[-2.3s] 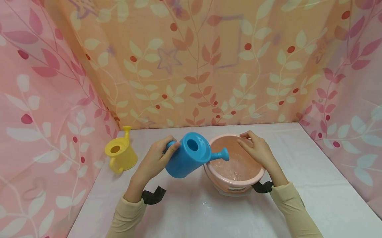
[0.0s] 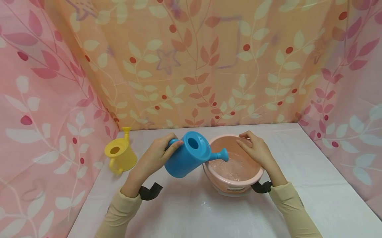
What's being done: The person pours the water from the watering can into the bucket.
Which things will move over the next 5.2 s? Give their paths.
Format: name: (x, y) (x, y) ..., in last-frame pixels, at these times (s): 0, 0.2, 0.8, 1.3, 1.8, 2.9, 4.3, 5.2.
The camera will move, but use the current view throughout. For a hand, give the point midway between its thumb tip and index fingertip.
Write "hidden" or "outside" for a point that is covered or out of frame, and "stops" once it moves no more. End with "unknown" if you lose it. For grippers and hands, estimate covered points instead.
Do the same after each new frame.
left hand: (179, 148) (179, 148) (179, 147) (180, 147) (181, 146) (182, 146) (183, 144) (185, 143)

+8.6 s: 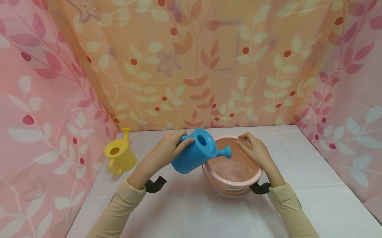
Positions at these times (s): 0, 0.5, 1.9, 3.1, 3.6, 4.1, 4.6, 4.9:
left hand: (189, 144) (190, 144) (192, 143) (192, 141) (194, 135) (197, 135) stops

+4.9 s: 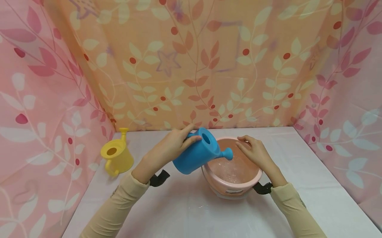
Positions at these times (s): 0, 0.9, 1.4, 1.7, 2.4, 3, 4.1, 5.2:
left hand: (199, 135) (201, 136) (202, 136) (203, 137) (207, 136) stops

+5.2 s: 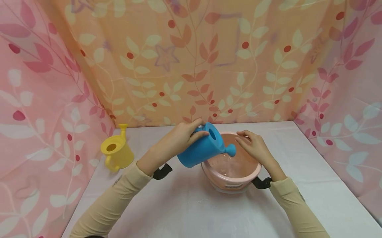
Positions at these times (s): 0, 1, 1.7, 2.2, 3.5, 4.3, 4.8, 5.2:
blue watering can: (201, 147) (199, 146) (194, 145) (189, 144) stops
left hand: (205, 133) (205, 133) (201, 130) (193, 130) (191, 130) (192, 131) stops

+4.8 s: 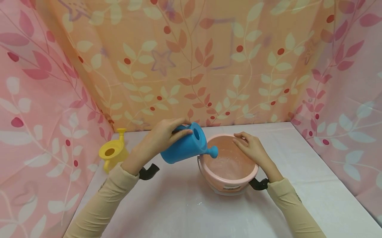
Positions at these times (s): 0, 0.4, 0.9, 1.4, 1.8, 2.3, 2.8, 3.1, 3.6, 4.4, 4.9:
blue watering can: (183, 145) (184, 145) (185, 144) (185, 144) (186, 145) (186, 145) (188, 145) (188, 145) (191, 145) (195, 144) (199, 142)
left hand: (190, 132) (191, 132) (192, 131) (192, 132) (193, 131) (195, 131) (198, 131) (200, 132) (207, 133) (213, 135) (218, 136)

